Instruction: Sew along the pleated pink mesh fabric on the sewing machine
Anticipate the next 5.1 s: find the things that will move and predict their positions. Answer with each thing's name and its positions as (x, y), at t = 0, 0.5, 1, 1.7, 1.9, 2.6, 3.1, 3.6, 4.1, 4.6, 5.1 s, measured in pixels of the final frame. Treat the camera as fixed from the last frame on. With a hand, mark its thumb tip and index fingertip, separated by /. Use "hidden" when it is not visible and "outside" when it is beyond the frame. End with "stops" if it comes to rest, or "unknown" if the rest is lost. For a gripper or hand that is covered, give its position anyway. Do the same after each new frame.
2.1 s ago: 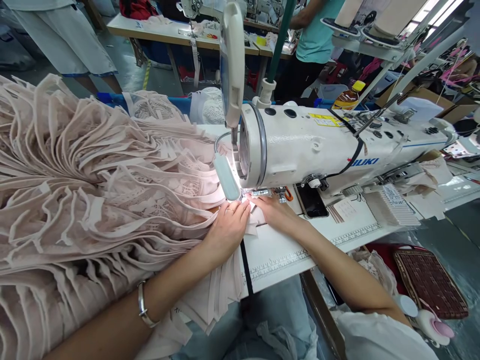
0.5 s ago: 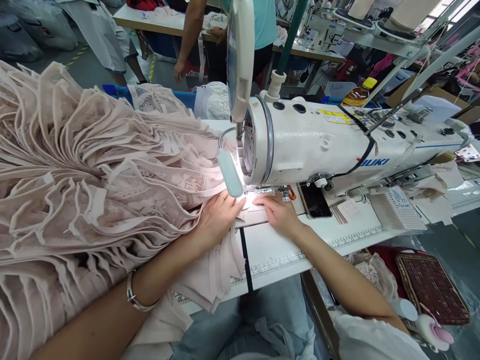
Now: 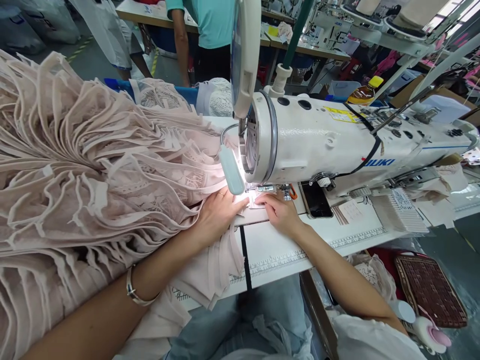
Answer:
pink mesh fabric piece: (211, 191) (211, 197) (211, 196) (212, 192) (211, 192) (210, 192) (207, 194) (206, 183) stops
left hand: (238, 205)/(245, 202) (242, 209)/(246, 214) (241, 210)/(247, 215) (231, 209)/(246, 208) (233, 206)/(246, 204) (235, 205)/(234, 215) (223, 207)/(230, 203) (228, 195)/(232, 195) (221, 200)/(227, 202) (234, 207)/(235, 218) (233, 206)/(234, 216)
right hand: (268, 202)/(254, 204) (267, 204)/(255, 209) (265, 209)/(250, 212) (264, 210)/(249, 212) (264, 208)/(248, 208) (265, 207)/(247, 197) (265, 205)/(249, 194) (269, 204)/(253, 197) (261, 204)/(251, 194) (257, 203)/(251, 196) (250, 204)/(250, 196)

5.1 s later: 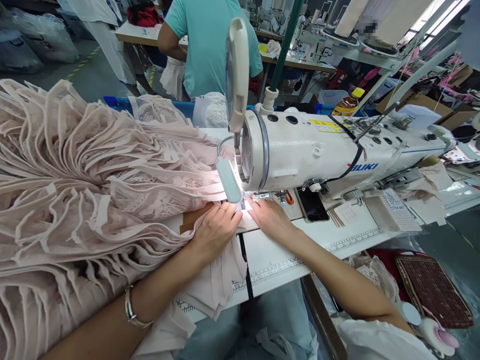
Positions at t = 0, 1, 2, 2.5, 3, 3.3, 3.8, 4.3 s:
pink mesh fabric piece: (214, 221) (214, 216) (223, 234) (217, 220) stops
small pale pink label: hidden (349, 213) (274, 206) (251, 211) (252, 218) stops
left hand: (231, 214)/(233, 223) (229, 216)/(233, 220) (248, 247)/(260, 234) (236, 228)/(243, 213) (237, 228)/(245, 215) (235, 224)/(245, 213) (240, 230)/(250, 218) (238, 230)/(250, 217)
right hand: (249, 210)/(248, 203) (327, 207)/(332, 207) (287, 203)/(287, 204) (257, 213)/(252, 207) (265, 212)/(261, 218) (254, 209)/(257, 215) stops

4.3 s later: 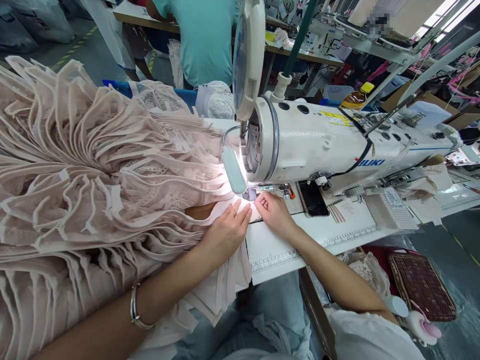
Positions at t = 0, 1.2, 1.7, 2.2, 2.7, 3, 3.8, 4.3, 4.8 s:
pink mesh fabric piece: (221, 210) (212, 210) (211, 210) (211, 209) (211, 209) (208, 197) (210, 201) (211, 199) (210, 197)
small pale pink label: (253, 210) (255, 205) (255, 203) (255, 203) (255, 202) (246, 200) stops
left hand: (239, 222)/(251, 210) (250, 214)/(255, 206) (247, 214)/(254, 205) (247, 211)/(253, 202) (246, 212)/(254, 200) (235, 203)/(236, 206) (245, 208)/(248, 210) (244, 209)/(242, 216) (237, 208)/(244, 210)
right hand: (256, 202)/(257, 207) (266, 203)/(247, 198) (262, 200)/(246, 197) (260, 201)/(247, 196) (260, 201)/(246, 196) (266, 204)/(249, 201) (266, 202)/(252, 206) (265, 206)/(250, 209) (263, 208)/(248, 211)

